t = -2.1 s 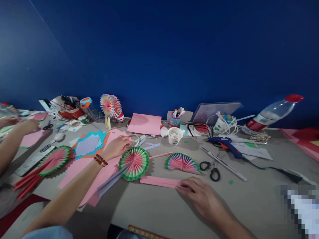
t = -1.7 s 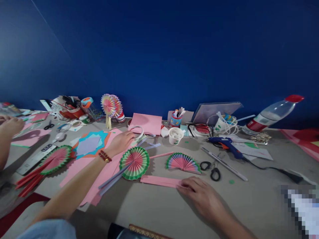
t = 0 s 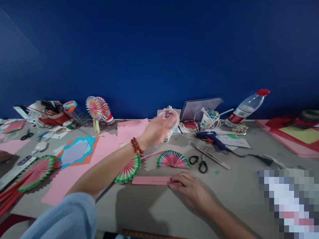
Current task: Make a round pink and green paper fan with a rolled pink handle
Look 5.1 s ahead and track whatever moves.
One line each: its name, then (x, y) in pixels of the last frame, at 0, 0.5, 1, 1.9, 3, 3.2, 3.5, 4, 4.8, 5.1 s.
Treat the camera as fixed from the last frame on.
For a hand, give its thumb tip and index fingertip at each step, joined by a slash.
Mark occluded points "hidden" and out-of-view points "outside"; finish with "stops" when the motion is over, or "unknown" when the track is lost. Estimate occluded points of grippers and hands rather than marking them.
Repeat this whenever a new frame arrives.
round pink and green fan with lavender handles: (127, 168) (127, 168) (127, 168) (127, 168) (125, 145) (127, 135) (131, 139) stops
white tape roll: (171, 119) (189, 140) (186, 139) (183, 139) stops
left hand: (169, 129)/(177, 116) (187, 146)/(194, 142) (184, 144)/(184, 144) (146, 135)/(149, 130) (111, 159)/(115, 153) (116, 146)/(120, 142) (126, 151)/(128, 147) (159, 223)/(161, 184) (162, 227)/(162, 182) (162, 227)/(163, 184)
right hand: (180, 187)/(169, 186) (179, 187)/(170, 186) (179, 187)/(170, 186) (178, 185)/(170, 185) (178, 184)/(170, 185) (179, 185)/(170, 185) (180, 185)/(170, 185) (178, 186)/(169, 185) (187, 187)/(175, 182) (179, 181)/(180, 184)

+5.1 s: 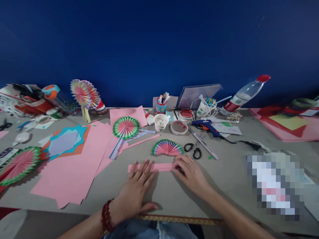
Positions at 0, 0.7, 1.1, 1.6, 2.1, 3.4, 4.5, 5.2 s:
pink folded paper strip: (156, 167) (156, 167) (156, 168) (156, 167) (151, 170) (148, 173) (151, 174) (153, 173)
left hand: (157, 208)/(158, 171) (159, 210)/(158, 170) (160, 211)/(158, 170) (159, 210)/(158, 170) (137, 185)/(135, 161) (136, 174)/(141, 167) (148, 175)/(148, 176) (152, 172)/(149, 175)
right hand: (174, 168)/(175, 169) (176, 171)/(169, 166) (174, 182)/(169, 168) (184, 177)/(180, 164) (172, 177)/(164, 173) (162, 185)/(157, 179) (166, 173)/(166, 175) (171, 172)/(173, 174)

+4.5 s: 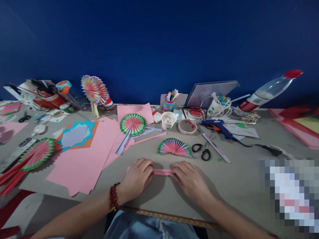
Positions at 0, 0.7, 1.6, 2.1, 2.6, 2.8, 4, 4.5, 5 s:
pink folded paper strip: (157, 172) (159, 171) (159, 172) (158, 171) (150, 171) (149, 171) (148, 172) (150, 171) (153, 172)
left hand: (153, 173)/(153, 174) (157, 170)/(154, 173) (159, 170)/(155, 172) (158, 170)/(155, 172) (134, 169)/(134, 172) (135, 168)/(133, 171) (131, 167)/(130, 160) (139, 182)/(148, 166) (151, 212)/(153, 170)
right hand: (172, 173)/(171, 174) (177, 172)/(179, 174) (180, 171)/(183, 173) (173, 180)/(164, 176) (173, 179)/(164, 176) (173, 179)/(164, 177) (174, 178)/(165, 177) (173, 178)/(164, 176) (171, 179)/(165, 176)

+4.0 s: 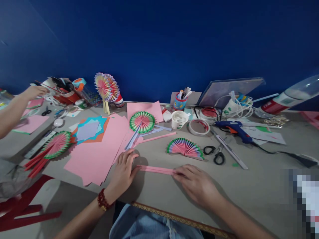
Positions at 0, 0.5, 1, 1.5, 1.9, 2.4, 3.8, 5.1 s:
pink folded paper strip: (157, 170) (159, 170) (161, 171) (162, 170) (163, 170) stops
left hand: (139, 164)/(138, 157) (147, 179)/(157, 165) (158, 210)/(161, 169) (165, 214)/(169, 172) (157, 205)/(160, 169) (169, 213)/(174, 172) (169, 211)/(175, 174) (156, 169)/(157, 172)
right hand: (183, 179)/(173, 177) (181, 179)/(172, 176) (180, 179)/(173, 176) (180, 179)/(172, 175) (180, 179)/(173, 177) (189, 179)/(178, 172) (205, 185)/(196, 180) (178, 171)/(179, 173)

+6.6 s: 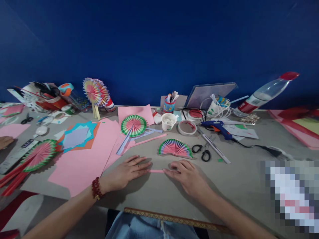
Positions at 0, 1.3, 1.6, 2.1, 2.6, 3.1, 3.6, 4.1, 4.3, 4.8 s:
pink folded paper strip: (156, 171) (164, 170) (154, 171) (156, 171) (160, 171) (155, 173) (163, 179) (160, 172) (155, 169) (150, 169)
left hand: (130, 174)/(151, 171) (158, 209)/(166, 170) (140, 199)/(144, 168) (133, 196)/(134, 168) (155, 174)/(158, 168) (149, 174)/(154, 177) (150, 177)/(153, 179) (145, 169)/(145, 172) (152, 172)/(157, 166) (165, 190)/(169, 187)
right hand: (177, 174)/(164, 170) (168, 188)/(165, 171) (169, 186)/(166, 171) (187, 183)/(179, 171) (181, 175)/(173, 163) (177, 180)/(171, 169) (179, 181)/(174, 184) (184, 173)/(175, 164) (181, 180)/(165, 175) (172, 185)/(170, 189)

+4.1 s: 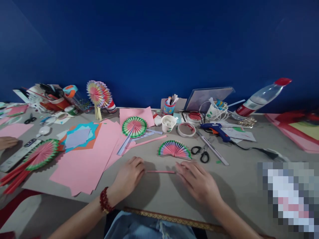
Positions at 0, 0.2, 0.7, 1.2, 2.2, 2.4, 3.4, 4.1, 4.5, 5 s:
pink folded paper strip: (159, 172) (155, 168) (150, 168) (150, 168) (156, 172) (157, 172) (157, 176) (157, 166) (135, 140) (137, 141)
left hand: (144, 169)/(145, 172) (152, 172)/(156, 166) (164, 189)/(168, 186) (159, 195)/(159, 196) (152, 170)/(154, 174) (155, 173)/(158, 173) (133, 171)/(135, 174) (125, 163)/(127, 165) (119, 155)/(118, 157) (124, 152)/(126, 149)
right hand: (183, 173)/(174, 165) (180, 180)/(165, 174) (171, 185)/(169, 188) (169, 199)/(161, 197) (170, 175)/(167, 174) (169, 175)/(167, 177) (181, 178)/(180, 181) (190, 171)/(188, 176) (189, 156)/(185, 148) (183, 156)/(180, 144)

